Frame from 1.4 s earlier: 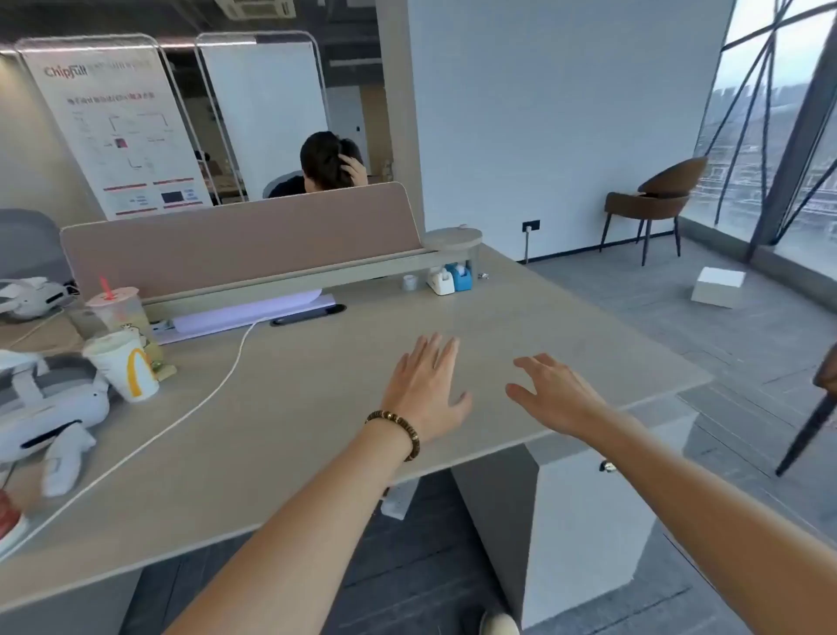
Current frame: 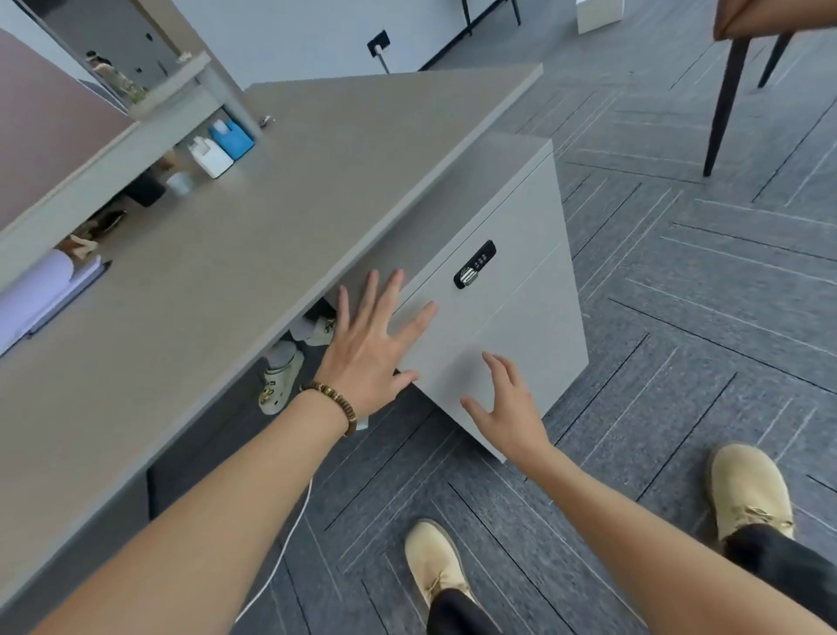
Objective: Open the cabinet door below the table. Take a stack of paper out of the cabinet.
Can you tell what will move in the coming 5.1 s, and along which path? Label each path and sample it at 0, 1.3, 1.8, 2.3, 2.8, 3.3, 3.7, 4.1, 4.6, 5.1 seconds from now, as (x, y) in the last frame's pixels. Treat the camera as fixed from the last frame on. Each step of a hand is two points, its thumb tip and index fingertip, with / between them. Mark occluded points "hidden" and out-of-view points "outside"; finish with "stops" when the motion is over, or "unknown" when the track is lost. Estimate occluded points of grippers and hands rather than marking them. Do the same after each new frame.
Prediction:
grey cabinet door: (523, 343) (543, 351) (599, 367) (657, 334) (685, 319) stops
left hand: (411, 374)/(428, 300) (406, 378)/(432, 291) (472, 381)/(433, 280) (477, 367)/(440, 273) (503, 341)/(458, 287) (531, 397)/(497, 378) (526, 405)/(493, 398) (530, 404)/(490, 396) (520, 396)/(479, 398) (527, 405)/(483, 406)
right hand: (464, 397)/(487, 353) (478, 443)/(483, 357) (652, 465)/(615, 380) (678, 344)/(683, 273) (600, 346)/(602, 299) (557, 384)/(555, 351) (547, 381)/(542, 357) (533, 375)/(533, 349) (520, 372)/(528, 343) (533, 391)/(545, 355)

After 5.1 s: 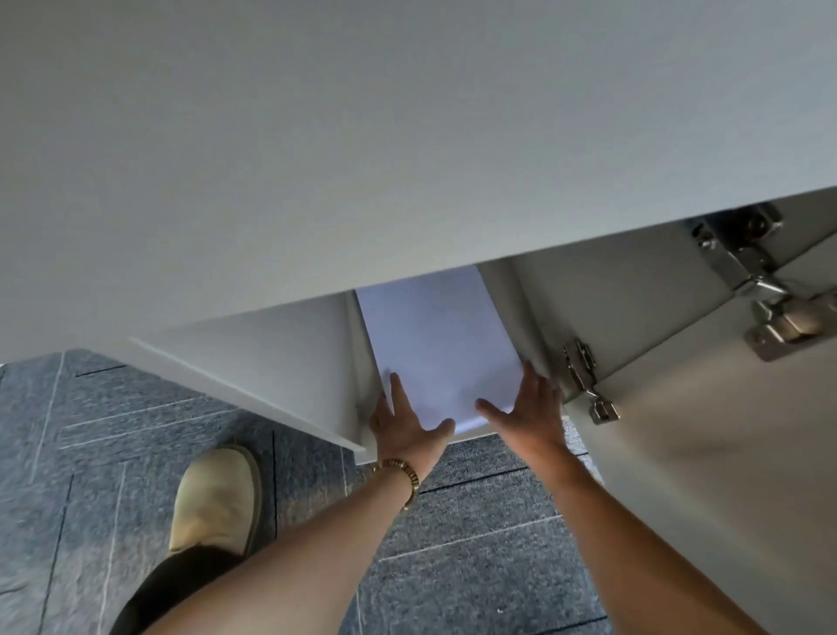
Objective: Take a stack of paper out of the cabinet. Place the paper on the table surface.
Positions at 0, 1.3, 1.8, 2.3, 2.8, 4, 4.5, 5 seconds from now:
stack of white paper: (439, 348) (445, 427) outside hidden hidden hidden hidden hidden
left hand: (451, 419)/(389, 373) (416, 474)/(376, 430) (389, 627)/(378, 541) unknown
right hand: (475, 403)/(530, 362) (481, 469)/(525, 428) outside/(564, 588) unknown

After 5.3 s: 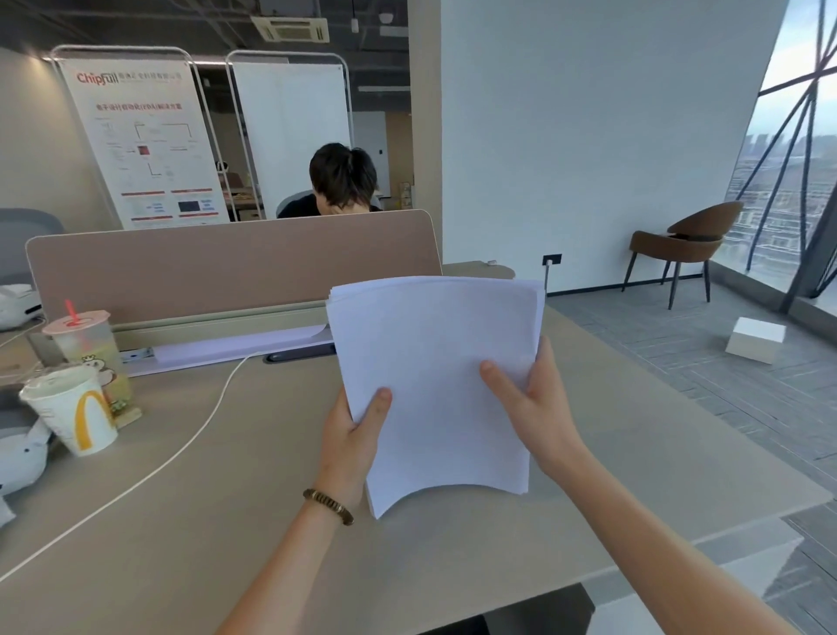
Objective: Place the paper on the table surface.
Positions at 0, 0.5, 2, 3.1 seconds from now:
stack of white paper: (438, 386) (439, 383) (554, 369) (553, 370)
left hand: (387, 389)/(381, 371) (415, 460)/(405, 441) (555, 389)/(533, 387) (529, 384)/(504, 387)
right hand: (484, 362)/(504, 341) (477, 434)/(492, 403) (594, 378)/(603, 360) (595, 375)/(604, 366)

